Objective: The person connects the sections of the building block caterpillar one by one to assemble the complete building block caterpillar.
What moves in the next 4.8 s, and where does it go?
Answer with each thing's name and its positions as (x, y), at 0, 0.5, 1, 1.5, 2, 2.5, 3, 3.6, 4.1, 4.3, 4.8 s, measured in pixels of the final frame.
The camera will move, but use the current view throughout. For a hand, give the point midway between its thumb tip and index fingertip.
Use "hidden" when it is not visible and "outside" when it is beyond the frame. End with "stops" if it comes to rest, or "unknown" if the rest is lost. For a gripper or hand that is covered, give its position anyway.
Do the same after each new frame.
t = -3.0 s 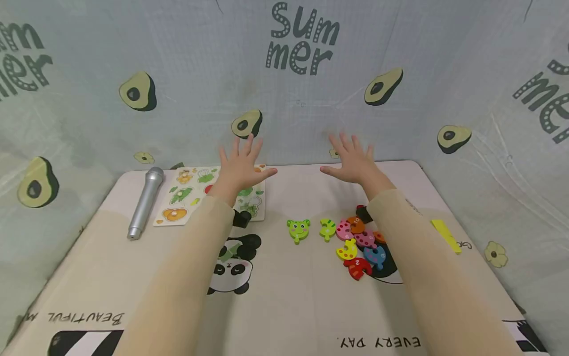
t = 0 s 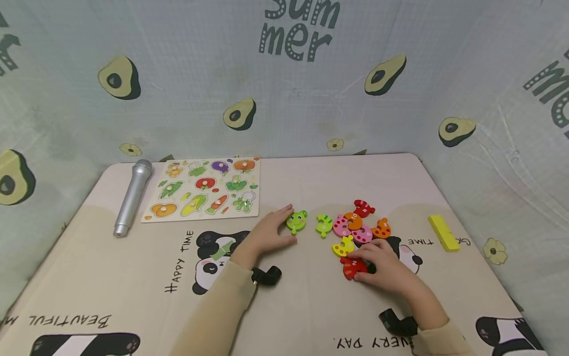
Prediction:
red caterpillar body block: (353, 267) (352, 271) (350, 269) (343, 273) (342, 276) (312, 256) (297, 238) stops
right hand: (346, 267) (341, 271) (337, 271) (340, 276) (334, 276) (306, 258) (292, 238) (291, 233) stops

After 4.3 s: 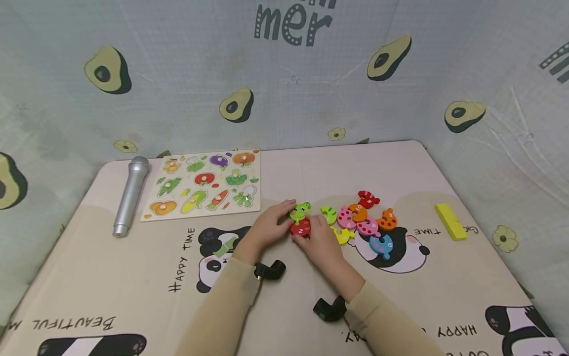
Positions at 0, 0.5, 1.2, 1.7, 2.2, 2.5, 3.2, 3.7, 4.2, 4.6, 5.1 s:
orange dotted caterpillar block: (387, 220) (387, 220) (387, 220) (387, 220) (384, 224) (384, 223) (387, 220) (388, 220) (387, 221) (382, 217) (323, 227)
right hand: (295, 225) (297, 227) (298, 227) (338, 220) (369, 219) (369, 219) (376, 219) (388, 221) (380, 220) (374, 215) (315, 226)

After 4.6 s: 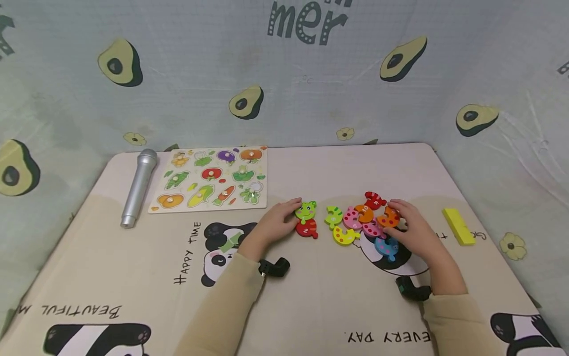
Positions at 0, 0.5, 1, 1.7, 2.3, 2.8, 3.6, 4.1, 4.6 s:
orange dotted caterpillar block: (389, 219) (330, 227) (318, 234) stops
right hand: (381, 217) (322, 226) (311, 233) (311, 235) (313, 234) (366, 208) (372, 206) (368, 216) (367, 223)

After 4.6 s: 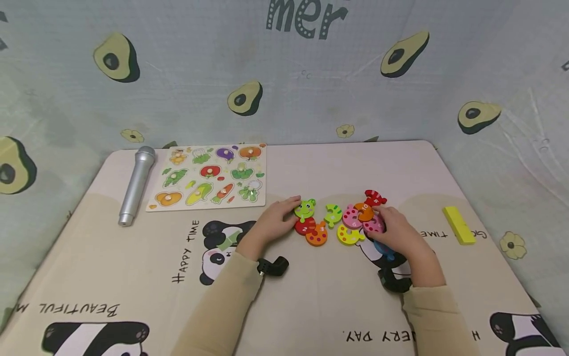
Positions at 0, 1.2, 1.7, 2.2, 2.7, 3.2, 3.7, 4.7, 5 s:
pink dotted caterpillar block: (373, 224) (328, 222) stops
right hand: (367, 221) (320, 223) (319, 222) (321, 221) (320, 223) (322, 224) (367, 219) (351, 225) (347, 227)

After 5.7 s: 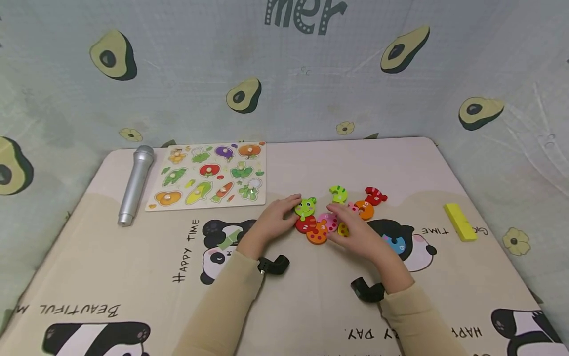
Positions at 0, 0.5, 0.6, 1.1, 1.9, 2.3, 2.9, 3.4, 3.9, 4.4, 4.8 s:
green caterpillar body block: (338, 195) (338, 195) (338, 195) (338, 194) (329, 209) (326, 217) (330, 219) (328, 222) (339, 215) stops
pink dotted caterpillar block: (353, 208) (353, 208) (353, 208) (353, 208) (353, 208) (353, 208) (353, 208) (353, 208) (359, 202) (362, 199) (363, 197)
orange caterpillar body block: (365, 210) (365, 210) (365, 210) (365, 210) (365, 210) (365, 210) (365, 210) (365, 210) (371, 202) (373, 200) (375, 198)
red caterpillar tail block: (375, 196) (375, 196) (375, 196) (375, 196) (375, 196) (375, 196) (375, 196) (375, 196) (382, 189) (383, 186) (384, 185)
right hand: (323, 221) (330, 221) (331, 221) (334, 196) (322, 208) (318, 215) (322, 219) (321, 221) (332, 214) stops

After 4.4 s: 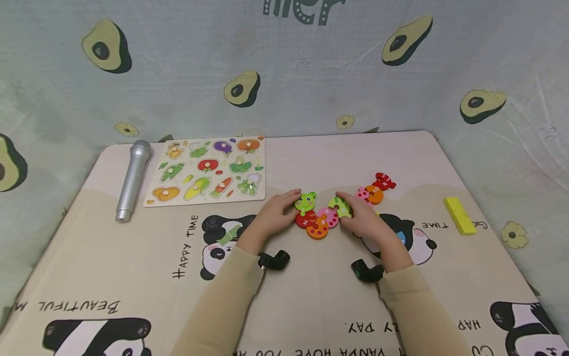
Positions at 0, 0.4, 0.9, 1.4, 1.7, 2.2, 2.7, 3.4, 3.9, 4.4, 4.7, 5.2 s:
blue caterpillar body block: (399, 237) (399, 237) (399, 237) (399, 237) (399, 237) (399, 237) (399, 237) (392, 241) (391, 238) (390, 235) (389, 234) (354, 218)
right hand: (334, 205) (333, 205) (336, 206) (334, 207) (334, 207) (335, 208) (374, 192) (385, 229) (380, 238) (381, 232) (378, 230) (347, 215)

